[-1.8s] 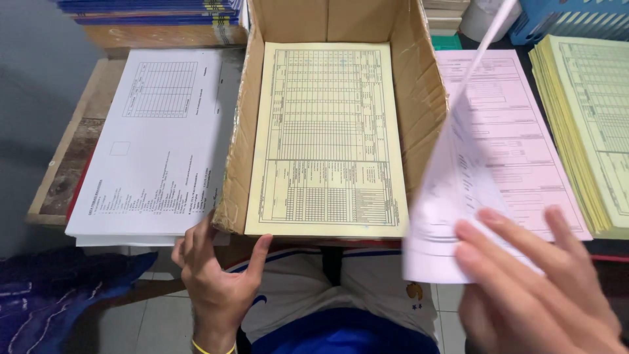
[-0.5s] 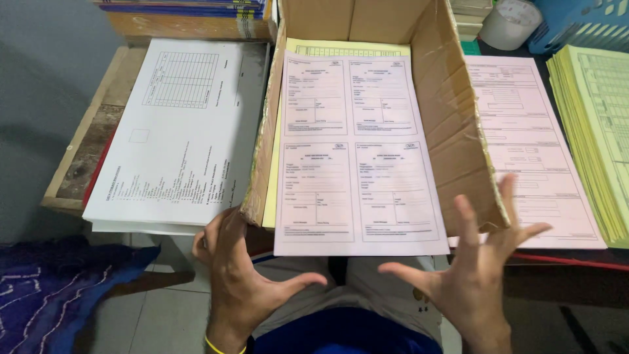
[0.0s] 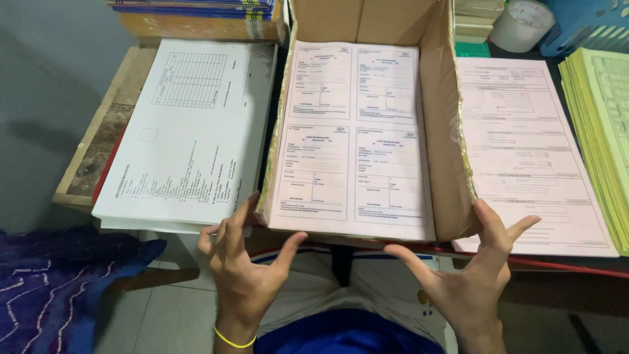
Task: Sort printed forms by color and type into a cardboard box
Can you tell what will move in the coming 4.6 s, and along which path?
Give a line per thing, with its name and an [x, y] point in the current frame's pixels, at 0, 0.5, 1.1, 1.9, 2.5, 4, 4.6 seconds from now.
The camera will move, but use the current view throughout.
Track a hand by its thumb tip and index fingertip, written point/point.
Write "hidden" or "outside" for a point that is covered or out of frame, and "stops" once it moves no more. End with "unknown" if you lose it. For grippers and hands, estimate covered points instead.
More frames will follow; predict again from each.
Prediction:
white form with list and small table: [189, 126] [189, 126] [210, 140] [261, 269] [325, 276] [348, 169] [353, 158]
left hand: [305, 238]/[248, 201] [217, 221]/[184, 187] [215, 200]/[185, 184] [312, 281]/[279, 241] [386, 346]/[363, 268] [294, 278]/[260, 225] [298, 262]/[246, 243]
right hand: [394, 252]/[487, 206] [400, 240]/[499, 193] [454, 295]/[425, 215] [332, 316]/[338, 274] [394, 277]/[403, 264] [408, 312]/[437, 272] [422, 266]/[467, 246]

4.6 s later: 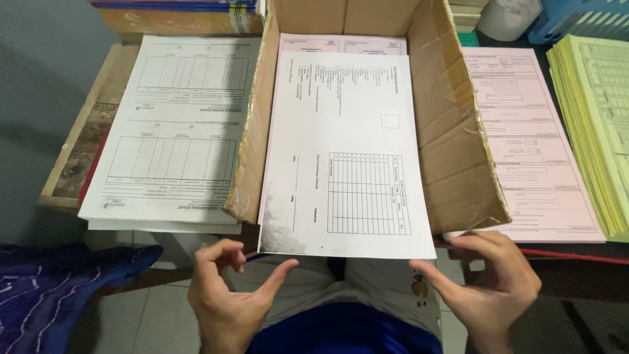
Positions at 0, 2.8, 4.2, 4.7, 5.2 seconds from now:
white form with list and small table: [344, 155] [338, 43] [338, 43] [338, 43] hidden
pale yellow grid form: [605, 118] [607, 201] [336, 152] [343, 138] [344, 129]
left hand: [291, 263]/[236, 246] [385, 293]/[360, 283] [284, 249]/[263, 238] [294, 241]/[216, 202] [286, 226]/[225, 203]
right hand: [417, 262]/[460, 242] [602, 314]/[565, 292] [412, 265]/[447, 228] [404, 249]/[492, 196] [393, 252]/[469, 201]

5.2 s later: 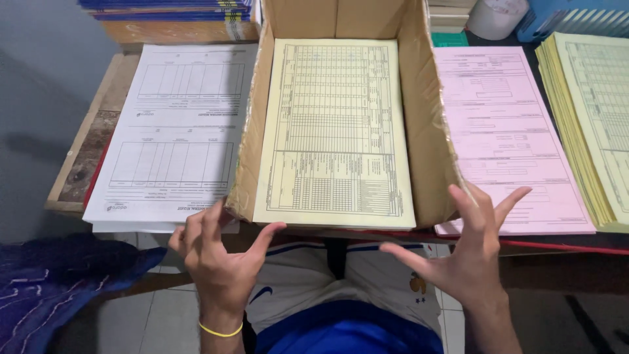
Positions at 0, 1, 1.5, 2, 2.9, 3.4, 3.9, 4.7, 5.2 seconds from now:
pink form with horizontal sections: [506, 136] [519, 144] [426, 126] [328, 149] [331, 135] stops
white material request form: [172, 128] [172, 128] [172, 128] [172, 128] [172, 128] [167, 141] [139, 178] [297, 248] [346, 185]
left hand: [281, 224]/[222, 202] [271, 244]/[211, 215] [284, 246]/[219, 210] [300, 263]/[221, 209] [207, 212]/[152, 186] [185, 218]/[158, 203] [117, 278]/[79, 276] [311, 342]/[311, 278] [280, 283]/[283, 279]
right hand: [385, 245]/[454, 192] [612, 217]/[609, 211] [410, 232]/[387, 211] [310, 264]/[298, 231] [385, 232]/[419, 172] [442, 216]/[437, 220] unknown

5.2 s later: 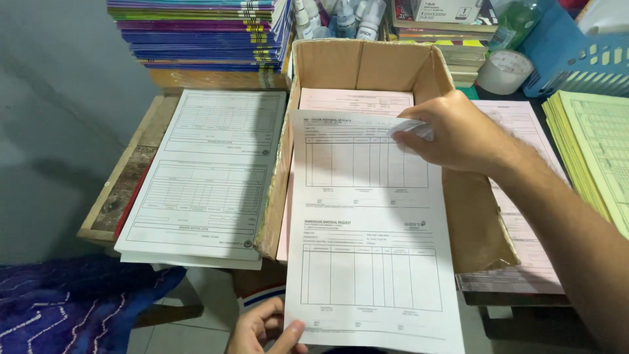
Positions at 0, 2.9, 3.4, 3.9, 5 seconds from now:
white material request form: [369, 221] [367, 169] stops
pale yellow grid form: [602, 162] outside outside [592, 172] [370, 209]
right hand: [399, 141]/[407, 136] outside outside outside outside/[298, 287]

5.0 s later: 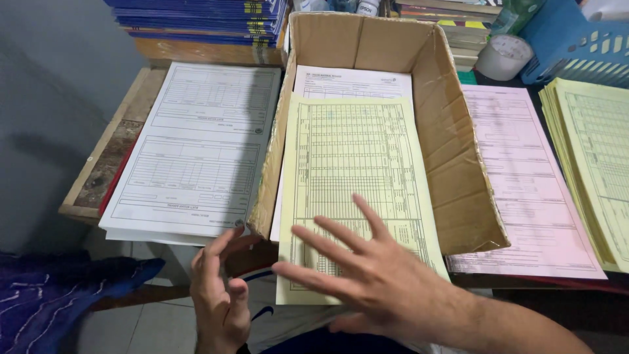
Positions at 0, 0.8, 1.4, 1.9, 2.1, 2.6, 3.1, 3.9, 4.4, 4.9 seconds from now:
pale yellow grid form: [354, 192] [356, 152] [356, 152] [356, 152] [356, 152] [356, 152] hidden hidden hidden hidden
pink form with ink smudges: [521, 177] [521, 177] [523, 171] [527, 164] [504, 178] [357, 180] [346, 153] [347, 160] stops
white form with two tables and round logos: [197, 146] [197, 146] [197, 146] [197, 146] [197, 146] [197, 146] [197, 146] [196, 146] [196, 185] [299, 274]
left hand: [237, 281]/[231, 232] [290, 244]/[244, 220] [281, 244]/[244, 225] [288, 243]/[245, 224] [292, 246]/[252, 225] [285, 258]/[256, 224] [313, 274]/[252, 220] [220, 222]/[185, 197] [201, 260]/[164, 255] [379, 313]/[370, 288]
right hand: [333, 337]/[275, 267] [441, 266]/[459, 251] [536, 279]/[523, 254] [611, 222]/[594, 227] [540, 280]/[497, 239] [324, 292]/[303, 271] [364, 262]/[336, 189] [384, 270]/[371, 220] [374, 276]/[379, 227] [379, 280]/[349, 258]

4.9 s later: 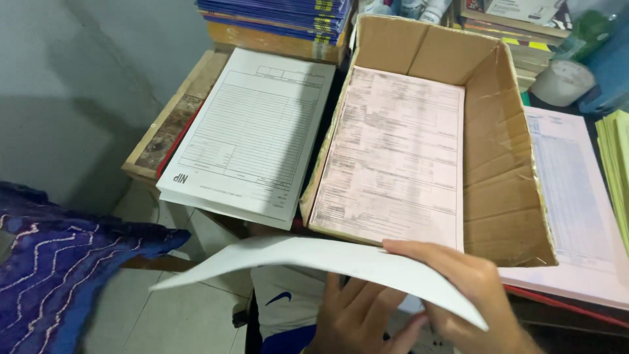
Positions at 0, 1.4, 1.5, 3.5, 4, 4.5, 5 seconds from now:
white form with two tables and round logos: [334, 261] [396, 151] stops
pale yellow grid form: outside outside outside outside outside outside [461, 179]
left hand: [420, 304]/[415, 279] [392, 260]/[380, 255] [373, 255]/[330, 254] unknown
right hand: [421, 275]/[392, 250] [465, 290]/[461, 188] [455, 283]/[454, 197] outside outside outside/[605, 257] [393, 257]/[386, 246]

